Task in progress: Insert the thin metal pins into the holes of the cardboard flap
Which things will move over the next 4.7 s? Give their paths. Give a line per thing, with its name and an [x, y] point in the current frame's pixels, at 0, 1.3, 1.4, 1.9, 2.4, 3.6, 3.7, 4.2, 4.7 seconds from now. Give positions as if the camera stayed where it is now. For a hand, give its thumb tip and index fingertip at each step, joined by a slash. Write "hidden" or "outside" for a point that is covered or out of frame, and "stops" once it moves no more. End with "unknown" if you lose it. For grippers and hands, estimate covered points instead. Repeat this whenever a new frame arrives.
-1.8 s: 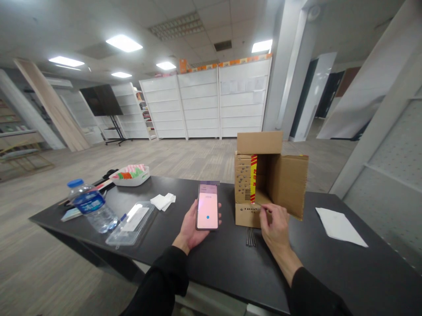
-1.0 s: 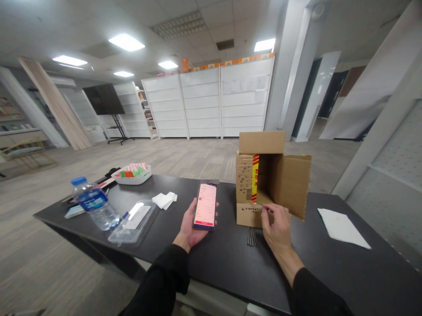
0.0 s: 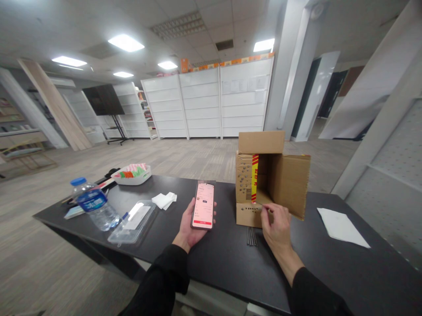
smartphone: [204, 205] [202, 205] [202, 205] [197, 206] hidden [185, 210] stops
thin metal pin: [262, 206] [262, 206] [262, 206] [263, 207] [263, 207] [265, 208] [265, 208] [267, 224] [261, 235]
right hand: [264, 209]/[263, 208] [265, 209]/[263, 208] [265, 209]/[263, 208] [266, 210]/[265, 208] [266, 210]/[265, 208] [271, 212]/[268, 209] [272, 213]/[268, 210] [272, 229]/[270, 230] [266, 236]/[264, 239]

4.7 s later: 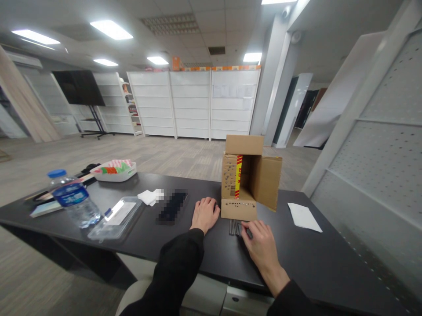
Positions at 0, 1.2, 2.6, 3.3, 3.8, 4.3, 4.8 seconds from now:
right hand: [245, 226]/[244, 230] [243, 235]/[240, 237] [242, 235]/[238, 236] [242, 230]/[240, 230] [245, 210]/[243, 206] [244, 205]/[243, 204] [242, 203]/[240, 201]

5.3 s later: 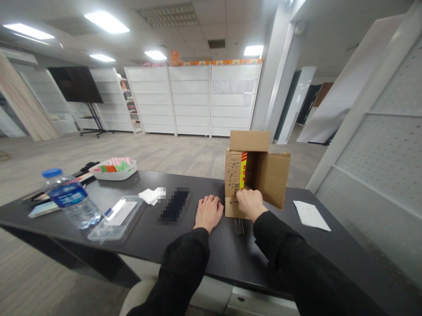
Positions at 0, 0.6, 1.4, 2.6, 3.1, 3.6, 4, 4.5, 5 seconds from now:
thin metal pin: [237, 197] [237, 197] [237, 198] [244, 202] [247, 227] [245, 228] [243, 227] hidden hidden
right hand: [241, 201]/[240, 200] [242, 200]/[240, 199] [242, 200]/[241, 199] [250, 204]/[248, 204] [253, 230]/[250, 233] [250, 234]/[246, 235] [250, 235]/[244, 237] [248, 237]/[242, 234] [247, 236]/[241, 234]

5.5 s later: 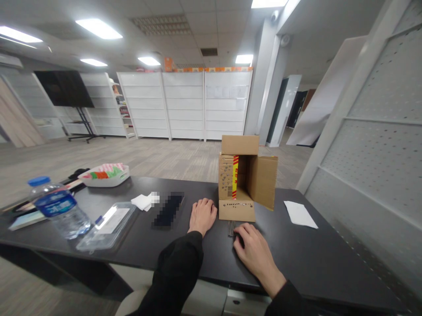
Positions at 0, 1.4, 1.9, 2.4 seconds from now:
water bottle with blue cap: [60, 209] [60, 209] [60, 199] [60, 188]

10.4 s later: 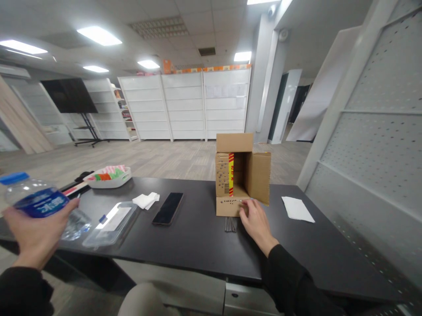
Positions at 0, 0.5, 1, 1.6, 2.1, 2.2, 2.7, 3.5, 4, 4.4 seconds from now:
thin metal pin: hidden hidden hidden [237, 200] [237, 200] [237, 200] [237, 200] [233, 199] [233, 198] [238, 217]
right hand: [244, 208]/[242, 205] [242, 205]/[240, 201] [241, 203]/[239, 200] [241, 204]/[239, 201] [240, 202]/[239, 201] [240, 201]/[240, 201] [240, 201]/[240, 202] [237, 199]/[238, 200] [237, 197]/[237, 198] [242, 224]/[238, 226]

